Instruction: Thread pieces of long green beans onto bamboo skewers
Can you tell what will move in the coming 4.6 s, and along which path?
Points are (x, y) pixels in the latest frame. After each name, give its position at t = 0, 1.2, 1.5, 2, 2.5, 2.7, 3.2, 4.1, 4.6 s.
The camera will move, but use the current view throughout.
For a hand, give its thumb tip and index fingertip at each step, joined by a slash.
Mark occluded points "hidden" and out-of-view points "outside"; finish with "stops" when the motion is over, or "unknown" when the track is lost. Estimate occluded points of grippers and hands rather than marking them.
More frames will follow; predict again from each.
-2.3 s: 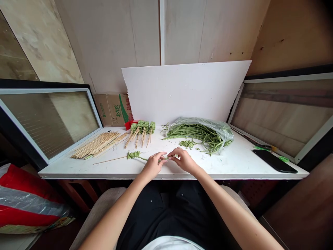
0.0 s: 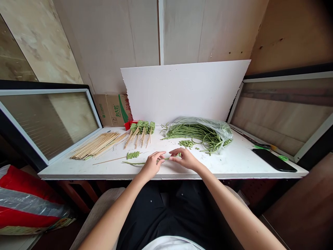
left hand: (163, 160)/(167, 153) (165, 159)/(168, 163) (167, 161)/(169, 165) (167, 159)/(168, 162) (167, 157)/(168, 161) (165, 155)/(167, 159) (163, 158)/(168, 154) (165, 159)/(166, 158) (165, 161)/(168, 165)
right hand: (170, 157)/(170, 154) (167, 160)/(168, 161) (168, 161)/(169, 162) (168, 157)/(168, 159) (168, 154)/(169, 155) (179, 145)/(177, 147) (183, 148)/(187, 156) (168, 159)/(168, 157) (168, 160)/(168, 162)

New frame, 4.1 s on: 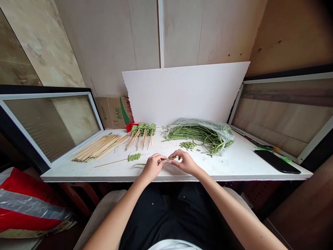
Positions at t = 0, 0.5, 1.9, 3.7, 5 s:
long green bean: (156, 162) (156, 163) (160, 164) (161, 159) (166, 160)
left hand: (166, 161)/(167, 160) (166, 163)/(169, 167) (166, 162)/(164, 146) (165, 160)/(168, 157) (166, 161)/(166, 160)
right hand: (169, 161)/(169, 159) (169, 162)/(169, 164) (170, 163)/(169, 158) (187, 147)/(190, 154) (199, 155)/(198, 149)

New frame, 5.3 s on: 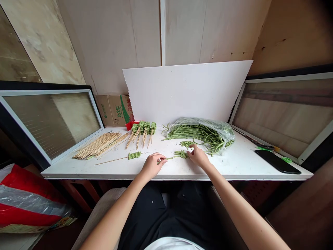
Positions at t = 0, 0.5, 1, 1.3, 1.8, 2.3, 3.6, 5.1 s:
long green bean: (166, 159) (166, 159) (166, 160) (168, 161) (159, 160) (159, 160) (167, 158) (161, 158)
left hand: (166, 160)/(167, 160) (166, 160)/(167, 160) (166, 160)/(169, 160) (164, 162)/(169, 166) (166, 160)/(167, 160) (166, 159)/(167, 160) (168, 160)/(168, 158) (162, 151)/(159, 154)
right hand: (189, 151)/(190, 147) (188, 147)/(188, 150) (167, 161)/(168, 160) (170, 160)/(168, 163) (189, 148)/(188, 150) (188, 144)/(190, 154) (168, 159)/(168, 157) (189, 147)/(192, 153)

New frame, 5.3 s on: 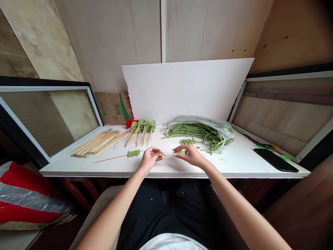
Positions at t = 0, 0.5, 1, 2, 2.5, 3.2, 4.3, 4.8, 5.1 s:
bamboo skewer with green bean pieces: (130, 154) (130, 154) (130, 154) (130, 154) (130, 154) (130, 154) (136, 147) (156, 148) (162, 151)
long green bean: (162, 156) (164, 155) (167, 158) (159, 157) (162, 156) (165, 156) (174, 146) (178, 146) (179, 146)
left hand: (162, 149)/(159, 152) (164, 150)/(160, 153) (170, 158)/(171, 161) (161, 150)/(162, 153) (162, 151)/(161, 152) (165, 156)/(164, 155) (120, 152)/(122, 153) (141, 152)/(143, 153) (146, 154)/(148, 155)
right hand: (174, 154)/(174, 152) (167, 158)/(166, 156) (173, 155)/(169, 158) (192, 141)/(192, 141) (191, 139)/(192, 141) (166, 157)/(166, 158) (175, 148)/(173, 150) (180, 147)/(178, 147) (180, 149)/(179, 146)

